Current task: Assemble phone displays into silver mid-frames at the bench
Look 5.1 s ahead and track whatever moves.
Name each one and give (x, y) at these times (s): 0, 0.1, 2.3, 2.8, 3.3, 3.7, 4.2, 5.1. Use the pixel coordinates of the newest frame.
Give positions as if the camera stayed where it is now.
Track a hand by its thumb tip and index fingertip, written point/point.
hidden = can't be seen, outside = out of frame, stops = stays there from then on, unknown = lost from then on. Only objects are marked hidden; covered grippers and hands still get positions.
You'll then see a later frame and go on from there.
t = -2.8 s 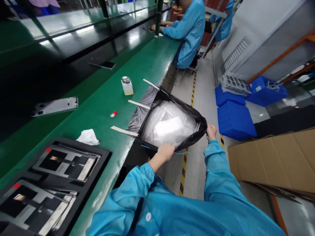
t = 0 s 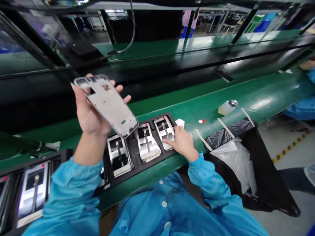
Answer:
silver phone mid-frame: (108, 105) (109, 117) hidden (89, 182) (50, 192) (97, 160) (99, 137) (99, 136)
black phone display panel: (165, 131) (166, 131) hidden (136, 127) (158, 132) (178, 132) (181, 131) (118, 155)
left hand: (74, 78)/(96, 76) (70, 92)/(99, 89) unknown
right hand: (163, 139)/(171, 132) (164, 138)/(173, 132) (201, 118)/(205, 121) (209, 107)/(207, 115) (159, 141)/(158, 146) (186, 133)/(173, 132) (188, 136)/(175, 131) (141, 182)/(123, 150)

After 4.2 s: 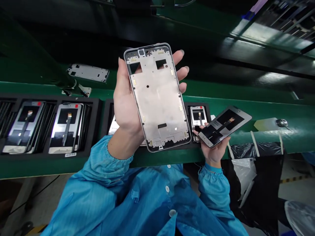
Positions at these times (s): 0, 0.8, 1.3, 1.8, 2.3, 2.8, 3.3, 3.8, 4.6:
silver phone mid-frame: (157, 97) (158, 96) (167, 97) (180, 109) hidden hidden hidden hidden (191, 110)
black phone display panel: (224, 127) hidden hidden hidden hidden hidden hidden hidden (191, 110)
left hand: (122, 62)/(171, 48) (116, 48)/(160, 36) (142, 35)/(165, 33) (164, 88)/(172, 57) (183, 107)/(178, 71) (163, 68)/(193, 86) (205, 103)/(215, 118) (203, 82)/(197, 101) (122, 42)/(159, 59)
right hand: (229, 135)/(211, 124) (196, 163)/(204, 124) (190, 152)/(195, 111) (186, 151)/(199, 106) (170, 145)/(185, 101) (202, 116)/(196, 83) (243, 115)/(208, 136) (222, 98)/(195, 121) (175, 133)/(173, 151)

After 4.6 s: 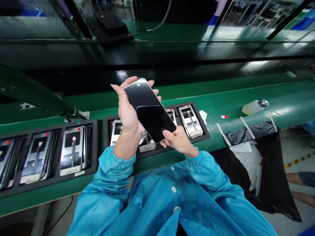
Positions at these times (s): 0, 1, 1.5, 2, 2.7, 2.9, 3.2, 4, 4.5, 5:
silver phone mid-frame: (149, 110) (156, 107) (183, 86) (196, 71) (195, 74) (205, 72) stops
black phone display panel: (149, 110) (156, 107) (183, 86) (196, 71) (195, 74) (205, 72) stops
silver phone mid-frame: hidden hidden hidden (149, 91) (139, 81) (120, 79) (154, 124) (145, 138) (141, 124) (142, 120)
left hand: (106, 75)/(136, 79) (105, 72)/(136, 76) (136, 67)/(149, 67) (145, 99)/(143, 83) (141, 97)/(122, 56) (130, 94)/(90, 45) (118, 85)/(166, 94) (115, 106)/(177, 115) (115, 93)/(174, 103) (109, 87)/(166, 95)
right hand: (162, 132)/(169, 149) (173, 122)/(165, 138) (183, 102)/(178, 108) (192, 85)/(196, 92) (194, 86)/(199, 85) (192, 104)/(194, 100) (184, 126)/(191, 116) (187, 127)/(194, 121) (185, 126)/(196, 120) (185, 124)/(200, 122)

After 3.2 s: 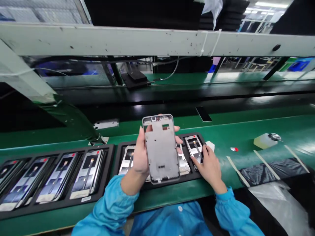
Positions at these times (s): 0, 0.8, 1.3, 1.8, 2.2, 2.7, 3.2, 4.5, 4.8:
silver phone mid-frame: (161, 148) (161, 161) (157, 152) (155, 149) (156, 150) (157, 152) (152, 144) (179, 158) (182, 154)
black phone display panel: (195, 149) (200, 149) (198, 147) (201, 146) (202, 146) (202, 146) (206, 146) (193, 129) (193, 129)
left hand: (141, 122)/(173, 126) (138, 135)/(181, 143) (139, 127)/(177, 133) (136, 122)/(172, 127) (135, 123)/(173, 129) (138, 123)/(173, 129) (132, 122)/(159, 118) (173, 136)/(190, 141) unknown
right hand: (194, 154)/(200, 145) (197, 156)/(205, 150) (194, 154)/(207, 149) (195, 153)/(211, 152) (195, 152)/(211, 151) (195, 152)/(212, 152) (199, 153)/(215, 154) (200, 143)/(197, 140) (207, 135)/(202, 127)

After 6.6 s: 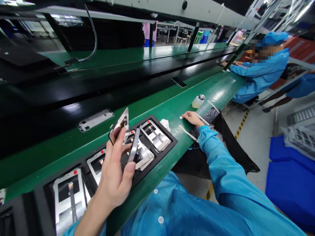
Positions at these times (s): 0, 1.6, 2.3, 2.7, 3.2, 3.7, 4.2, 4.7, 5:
silver phone mid-frame: (133, 147) (106, 194) (75, 178) (36, 197) (59, 197) (67, 193) (80, 188) (72, 180) (100, 184)
black phone display panel: (119, 127) (124, 133) (150, 139) (128, 160) (117, 158) (118, 155) (99, 169) (95, 157) (100, 184)
left hand: (131, 160)/(122, 130) (59, 166)/(129, 148) outside/(78, 139) outside (39, 218)/(26, 153) (73, 207)/(38, 158) (97, 199)/(62, 157) (75, 194)/(57, 147) (26, 184)/(93, 148)
right hand: (180, 115)/(183, 118) (148, 152)/(144, 164) (161, 155)/(139, 148) (143, 188)/(123, 159) (131, 196)/(114, 151) (126, 200)/(112, 148) (118, 205)/(103, 155) (112, 191)/(103, 154) (124, 171)/(120, 127)

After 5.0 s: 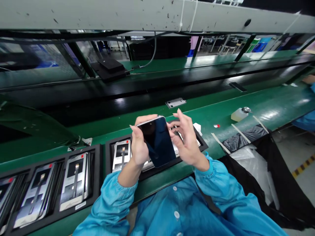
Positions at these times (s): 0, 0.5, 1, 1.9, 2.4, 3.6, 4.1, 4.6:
silver phone mid-frame: (157, 142) (168, 151) (169, 150) (144, 135) (139, 136) (141, 138) (127, 131) (126, 131)
black phone display panel: (157, 142) (168, 151) (169, 150) (144, 135) (139, 136) (141, 138) (127, 131) (126, 131)
left hand: (132, 124)/(155, 119) (158, 130)/(176, 131) (161, 122)/(174, 129) (107, 112)/(126, 113) (98, 115)/(116, 111) (106, 117)/(123, 112) (86, 117)/(112, 109) (75, 130)/(97, 115)
right hand: (173, 140)/(173, 111) (173, 127)/(169, 144) (176, 122)/(172, 139) (159, 154)/(168, 167) (146, 173)/(155, 183) (169, 144)/(171, 170) (185, 126)/(181, 136) (198, 123)/(202, 126)

